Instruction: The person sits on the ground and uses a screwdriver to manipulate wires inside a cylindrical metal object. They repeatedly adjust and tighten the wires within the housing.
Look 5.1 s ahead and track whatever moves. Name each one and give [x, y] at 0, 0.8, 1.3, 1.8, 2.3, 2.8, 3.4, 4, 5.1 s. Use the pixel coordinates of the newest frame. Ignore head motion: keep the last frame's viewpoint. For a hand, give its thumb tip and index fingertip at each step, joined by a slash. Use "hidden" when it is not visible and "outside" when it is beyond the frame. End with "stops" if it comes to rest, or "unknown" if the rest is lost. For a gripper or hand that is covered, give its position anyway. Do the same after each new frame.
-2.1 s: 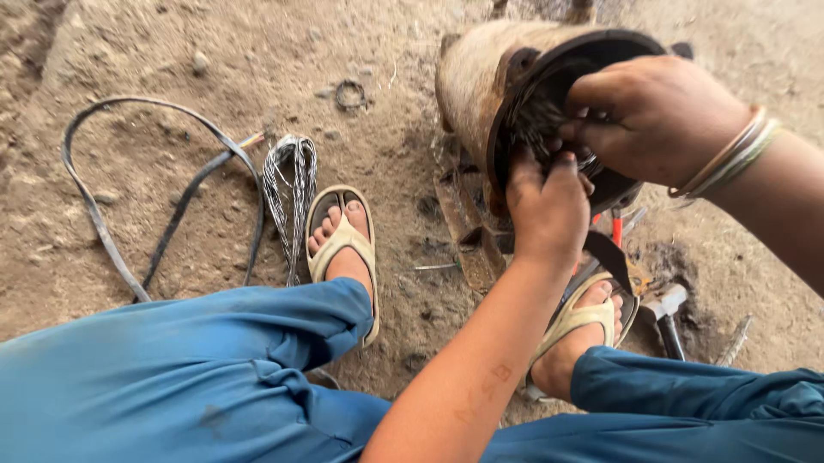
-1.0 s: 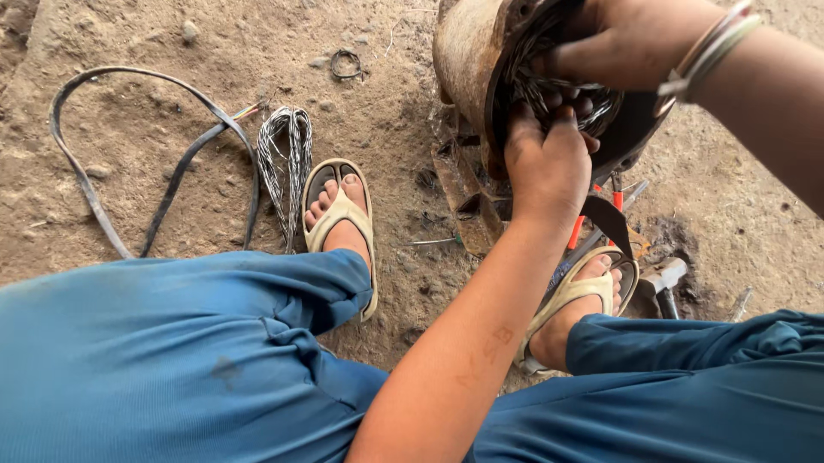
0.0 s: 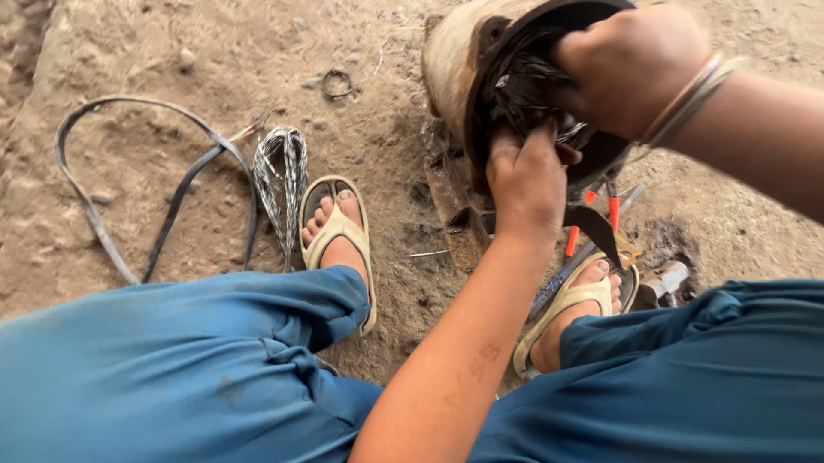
coil of silvery motor winding wire: [534, 93] [538, 89] [530, 82] [533, 82] [524, 84] [522, 82] [554, 68] [536, 81] [543, 82]
left hand: [546, 112]/[552, 107] [539, 115]/[525, 91] [538, 95]/[532, 88] [544, 99]/[542, 87] [542, 100]/[537, 86] [539, 94]/[545, 84] [567, 92]/[590, 115] [544, 103]/[559, 100] [542, 100]/[557, 88]
right hand: [552, 93]/[592, 75] [570, 94]/[563, 74] [573, 95]/[563, 79] [579, 95]/[566, 80] [551, 81]/[558, 67] [566, 95]/[557, 65] [592, 101]/[571, 76] [624, 252]/[644, 238] [633, 367]/[627, 329]

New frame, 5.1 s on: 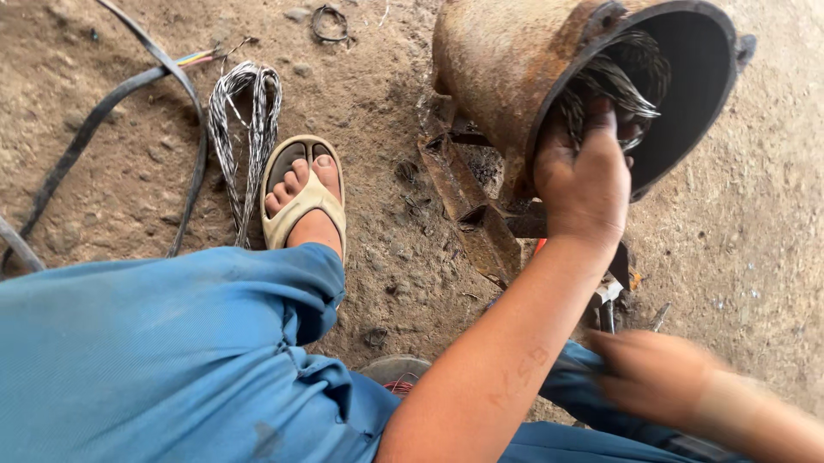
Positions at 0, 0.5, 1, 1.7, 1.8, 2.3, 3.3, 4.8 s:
green-handled screwdriver: hidden [715, 88] [694, 60] [678, 63] [676, 64] [718, 81] [689, 144] [716, 139]
coil of silvery motor winding wire: [608, 84] [601, 82] [607, 69] [626, 83] [624, 94] [629, 80] [608, 80] [621, 73]
left hand: [606, 103]/[616, 95] [603, 90]/[615, 85] [608, 76]/[626, 84] [631, 91]/[648, 93] [631, 91]/[651, 89] [622, 81]/[630, 78] [602, 109]/[594, 70] [637, 94]/[611, 66]
right hand: [601, 380]/[592, 342] [750, 103]/[753, 116] [727, 57]/[720, 59] [658, 35]/[663, 36] [659, 43]/[663, 42] [716, 87]/[712, 81] [744, 175]/[726, 145] [776, 178]/[752, 137]

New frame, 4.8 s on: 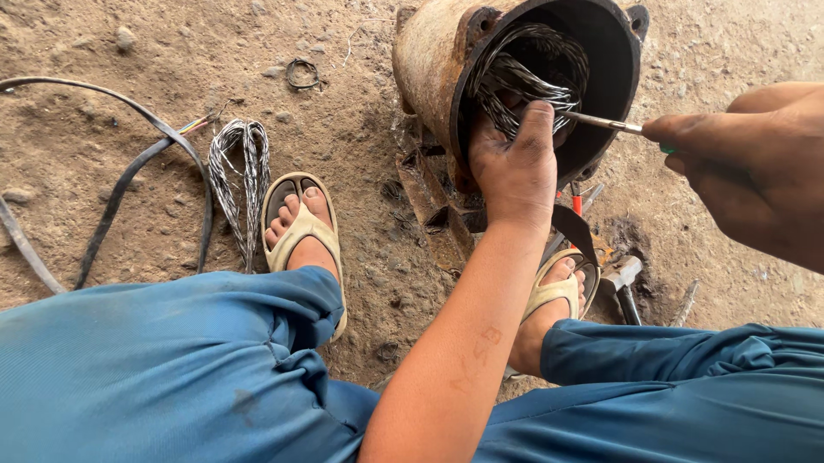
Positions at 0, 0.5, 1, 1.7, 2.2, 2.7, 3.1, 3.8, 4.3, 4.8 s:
green-handled screwdriver: [636, 129] [594, 123] [681, 117] [677, 139] [682, 107] [637, 130] [625, 126] [605, 147] [688, 121] [593, 301]
left hand: [545, 104]/[524, 81] [534, 107]/[526, 92] [531, 119]/[535, 107] [547, 106]/[535, 76] [540, 107]/[531, 81] [553, 106]/[532, 84] [534, 124]/[534, 112] [534, 113]/[538, 113] [536, 109]/[530, 97] [530, 110]/[516, 91]
right hand: [680, 161]/[652, 126] [633, 154]/[614, 124] [691, 120]/[679, 105] [679, 155]/[663, 129] [681, 134]/[668, 109] [672, 160]/[654, 128] [657, 159]/[642, 128] [641, 167]/[623, 139] [710, 136]/[703, 112] [641, 323]/[622, 302]

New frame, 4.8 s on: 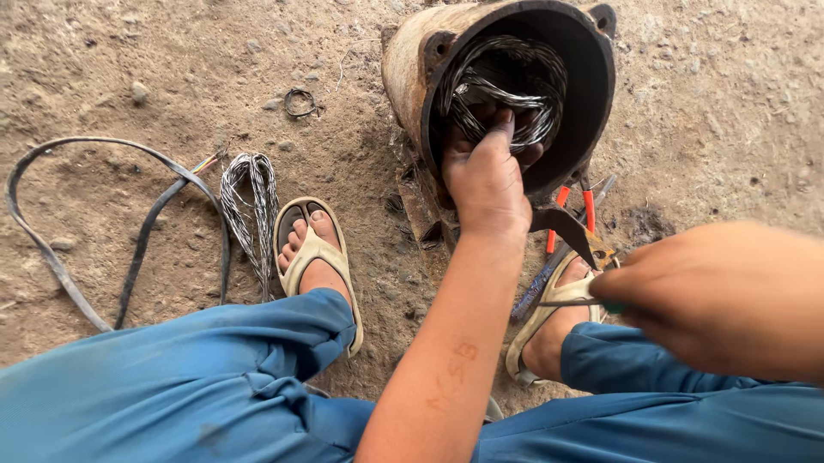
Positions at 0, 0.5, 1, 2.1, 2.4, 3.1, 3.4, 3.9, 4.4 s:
green-handled screwdriver: [595, 302] [571, 288] [584, 284] [589, 283] [547, 316] hidden hidden hidden hidden
coil of silvery motor winding wire: [505, 98] [505, 100] [511, 102] [505, 104] [509, 107] [485, 103] [491, 98] [497, 97] [494, 92]
left hand: [507, 115]/[493, 97] [519, 113]/[493, 92] [522, 116]/[496, 94] [531, 111]/[480, 105] [528, 111]/[481, 102] [501, 118]/[497, 99] [502, 116]/[504, 96] [517, 111]/[509, 96] [510, 109]/[503, 100]
right hand: [646, 324]/[626, 302] [610, 311]/[598, 294] [620, 315]/[605, 294] [629, 305]/[615, 288] [610, 308]/[579, 268] [524, 121]/[500, 81] [523, 108]/[493, 83] [540, 127]/[528, 81] [522, 114]/[525, 77]

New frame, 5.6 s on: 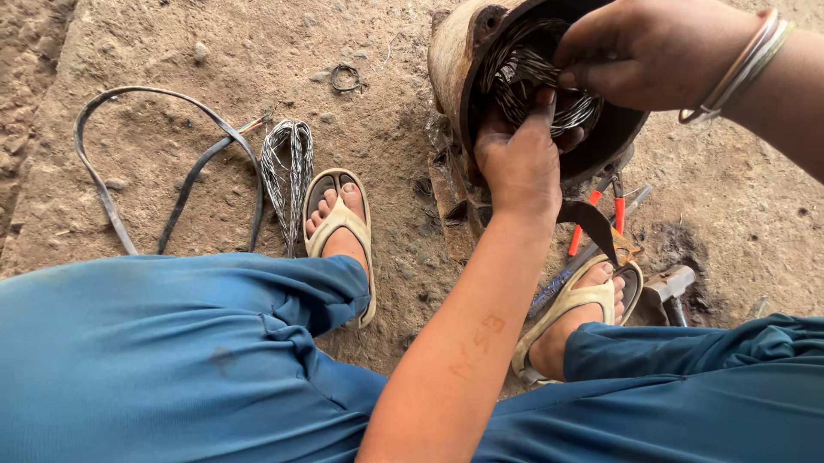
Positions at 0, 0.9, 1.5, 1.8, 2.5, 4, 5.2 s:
coil of silvery motor winding wire: [534, 75] [537, 74] [537, 75] [534, 72] [536, 75] [540, 78] [537, 96]
left hand: [543, 93]/[532, 79] [552, 89]/[548, 81] [558, 95]/[554, 92] [546, 94]/[550, 86] [547, 99]/[544, 85] [546, 108]/[550, 82] [549, 103]/[555, 82]
right hand: [575, 80]/[570, 62] [572, 91]/[572, 78] [564, 94]/[561, 76] [561, 111]/[569, 68] [567, 91]/[558, 80] [571, 90]/[568, 72] [566, 94]/[562, 72]

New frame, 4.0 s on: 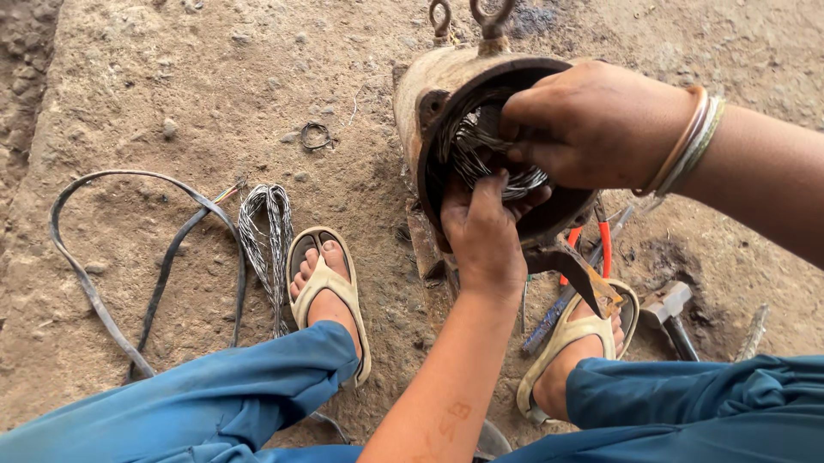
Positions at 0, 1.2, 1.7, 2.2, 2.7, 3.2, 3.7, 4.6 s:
coil of silvery motor winding wire: [489, 144] [492, 153] [497, 153] [494, 161] [475, 158] [462, 155] [471, 151] [476, 144]
left hand: [500, 171]/[501, 145] [503, 164]/[507, 142] [499, 180]/[517, 172] [384, 148]/[485, 103] [345, 150]/[488, 101] [369, 152]/[463, 101] [384, 158]/[471, 113] [479, 168]/[481, 145]
right hand: [520, 156]/[516, 137] [520, 150]/[516, 125] [507, 154]/[504, 127] [530, 201]/[515, 145] [528, 203]/[508, 165] [486, 136]/[455, 97] [484, 177]/[466, 33] [507, 151]/[466, 63]

